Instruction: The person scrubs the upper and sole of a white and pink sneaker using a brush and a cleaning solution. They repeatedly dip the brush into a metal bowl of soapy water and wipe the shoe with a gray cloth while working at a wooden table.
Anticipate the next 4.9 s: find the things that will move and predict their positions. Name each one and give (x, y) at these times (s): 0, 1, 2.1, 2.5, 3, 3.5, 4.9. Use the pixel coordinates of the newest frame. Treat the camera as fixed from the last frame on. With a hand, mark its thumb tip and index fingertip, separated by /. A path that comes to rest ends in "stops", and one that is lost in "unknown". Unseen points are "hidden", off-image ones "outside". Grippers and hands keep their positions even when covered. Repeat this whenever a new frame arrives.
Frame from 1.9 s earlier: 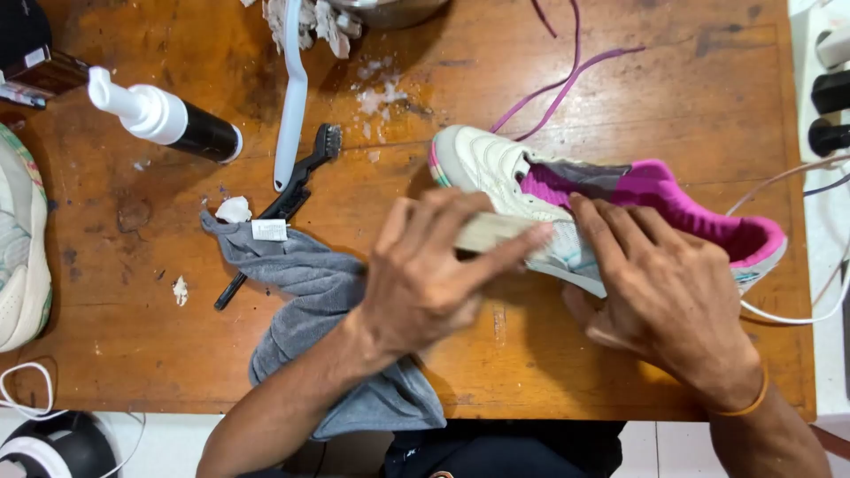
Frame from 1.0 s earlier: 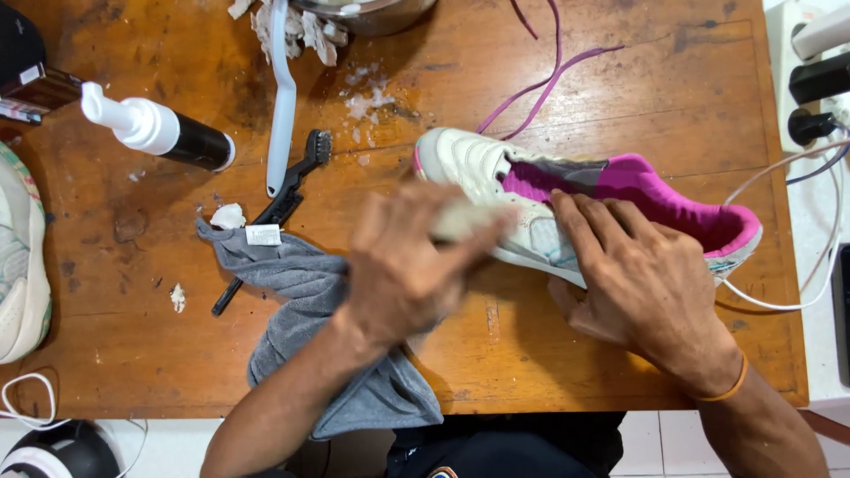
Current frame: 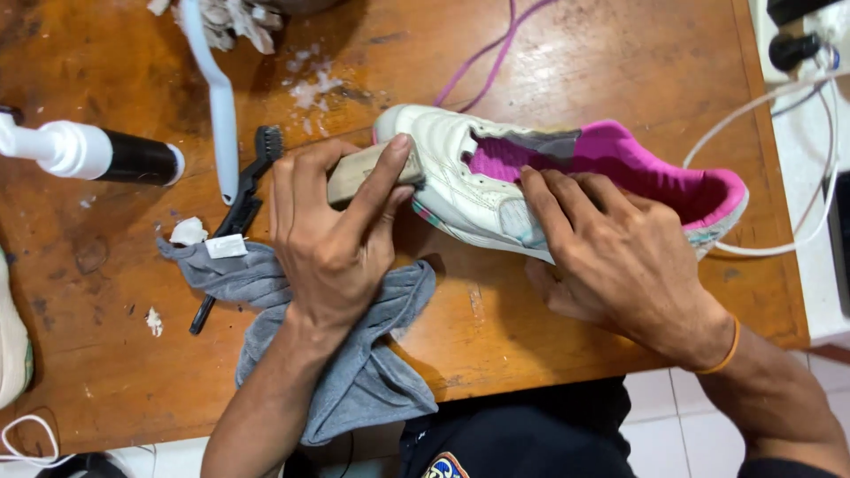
wooden block scrub brush: (372, 171) (453, 234) (393, 192) (409, 185) (456, 224) (426, 207) (374, 165)
left hand: (408, 181)/(399, 140) (485, 244)/(480, 210) (396, 190)/(415, 170) (412, 193)/(416, 161) (477, 242)/(478, 205) (425, 207)/(445, 186) (404, 163)/(397, 133)
right hand: (536, 252)/(531, 171) (544, 249)/(545, 171) (556, 244)/(556, 172) (569, 232)/(557, 174) (565, 241)/(557, 172) (559, 244)/(555, 171) (551, 251)/(534, 184)

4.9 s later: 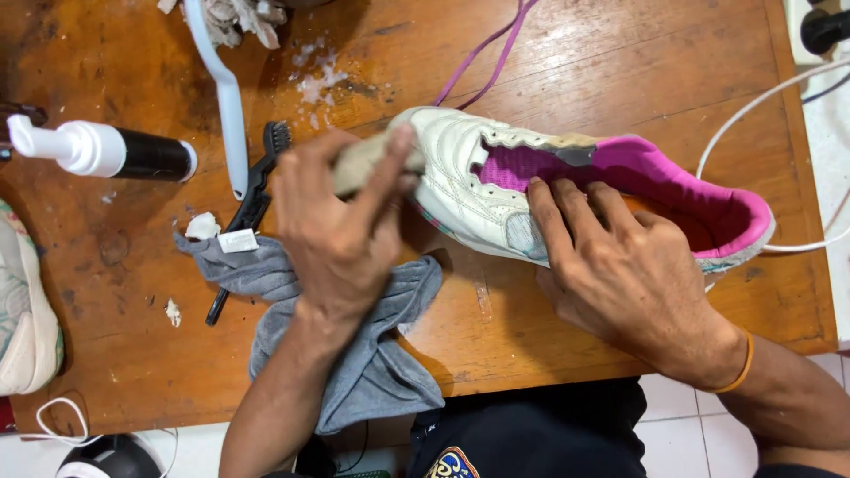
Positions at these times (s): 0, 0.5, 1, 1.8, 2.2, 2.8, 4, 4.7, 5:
white and pink sneaker: (574, 193) (575, 190) (576, 182) (572, 178) (569, 179) (570, 178) stops
wooden block scrub brush: (375, 162) (425, 212) (492, 263) (463, 233) (432, 229) (461, 235) (494, 258) (375, 168) (422, 198)
left hand: (407, 160)/(395, 131) (468, 212)/(461, 182) (499, 279)/(550, 258) (501, 249)/(500, 216) (464, 238)/(477, 207) (500, 255)/(497, 231) (510, 272)/(533, 253) (419, 173)/(395, 139) (456, 199)/(456, 168)
right hand: (557, 250)/(539, 181) (554, 254)/(540, 181) (565, 257)/(546, 176) (547, 252)/(539, 170) (546, 254)/(538, 170) (541, 247)/(542, 167) (568, 251)/(546, 164) (542, 246)/(550, 166) (552, 248)/(541, 175)

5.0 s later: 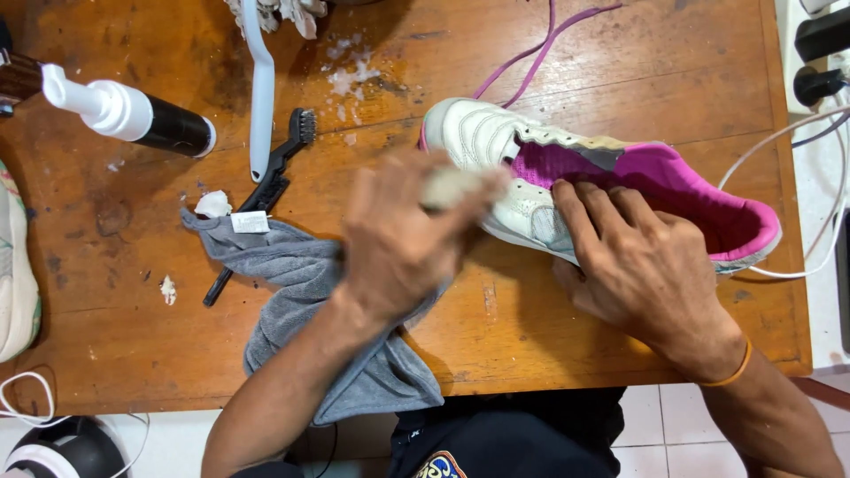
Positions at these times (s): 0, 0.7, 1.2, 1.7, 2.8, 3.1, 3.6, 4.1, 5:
white and pink sneaker: (595, 186) (603, 178) (609, 174) (614, 179) (609, 201) (613, 204) (604, 205) (601, 208) (600, 211)
wooden block scrub brush: (458, 189) (469, 197) (424, 157) (445, 185) (381, 125) (391, 120) (426, 178) (417, 178) (473, 213)
left hand: (488, 194)/(497, 162) (486, 214)/(497, 188) (464, 163)/(463, 130) (482, 190)/(496, 165) (395, 142)/(386, 91) (400, 137)/(394, 85) (462, 192)/(438, 155) (451, 194)/(418, 144) (521, 231)/(478, 186)
right hand: (565, 253)/(564, 182) (573, 244)/(576, 171) (584, 250)/(587, 168) (587, 256)/(590, 170) (609, 274)/(592, 186) (605, 278)/(592, 186) (602, 284)/(578, 186) (574, 280)/(573, 189) (566, 286)/(573, 194)

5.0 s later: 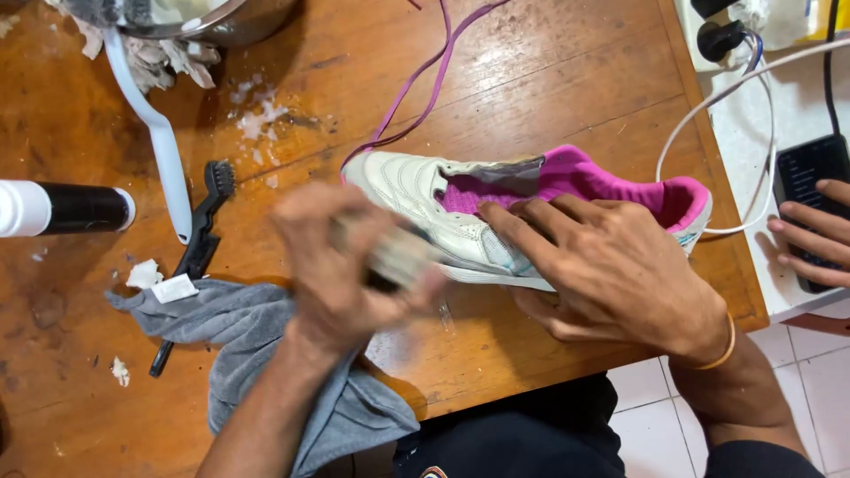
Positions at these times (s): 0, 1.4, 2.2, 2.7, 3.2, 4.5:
white and pink sneaker: (525, 215) (537, 217) (537, 214) (537, 212) (537, 220) (528, 232)
wooden block scrub brush: (388, 250) (413, 276) (399, 255) (354, 213) (309, 235) (293, 240)
left hand: (439, 257)/(389, 220) (469, 318)/(440, 258) (446, 274)/(463, 263) (394, 211)/(377, 177) (321, 238)/(323, 189) (282, 243)/(311, 192)
right hand: (509, 295)/(493, 203) (522, 294)/(491, 207) (516, 293)/(489, 204) (531, 289)/(487, 201) (511, 300)/(486, 212) (492, 305)/(493, 226)

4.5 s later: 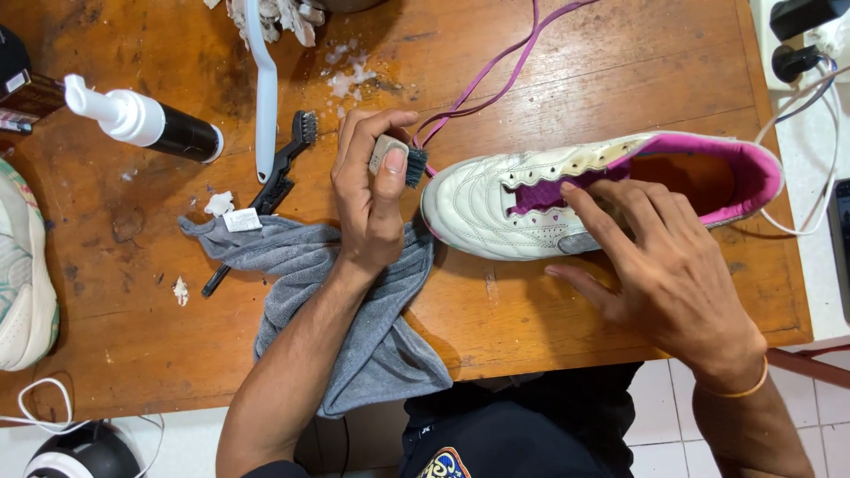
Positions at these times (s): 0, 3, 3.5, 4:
white and pink sneaker: (598, 194) (593, 216) (596, 214) (589, 218)
left hand: (394, 153)/(414, 123) outside unknown
right hand: (548, 264)/(567, 183) (526, 282)/(526, 232) (519, 281)/(532, 233) (514, 287)/(518, 244)

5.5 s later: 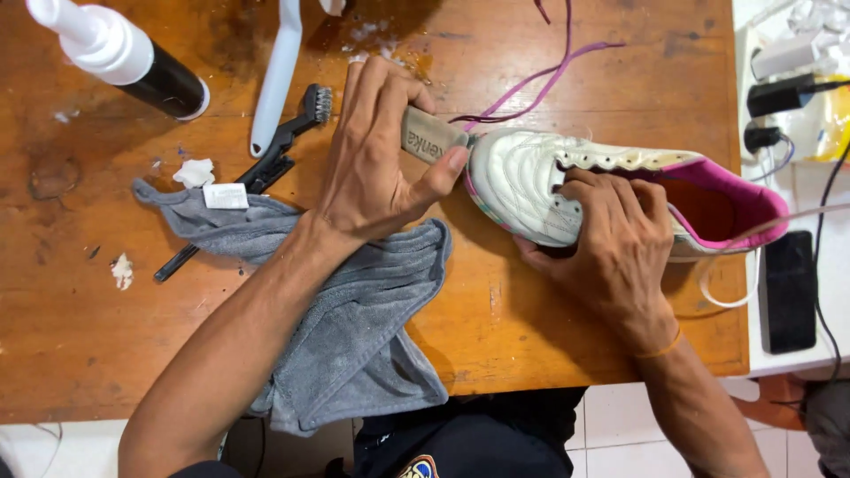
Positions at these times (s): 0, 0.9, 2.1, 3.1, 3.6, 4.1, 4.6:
white and pink sneaker: (622, 195) (640, 202) (629, 203) (655, 208) stops
wooden block scrub brush: (428, 137) (507, 230) (476, 197) (513, 220) (501, 200) (511, 261) (489, 188)
left hand: (457, 152)/(421, 120) (538, 251)/(505, 211) (505, 210)/(472, 163) (534, 252)/(504, 182) (522, 223)/(507, 138) (524, 297)/(530, 207) (506, 216)/(508, 113)
right hand: (515, 221)/(565, 190) (513, 261)/(562, 212) (518, 244)/(561, 206) (529, 232)/(570, 209) (570, 254)/(571, 214) stops

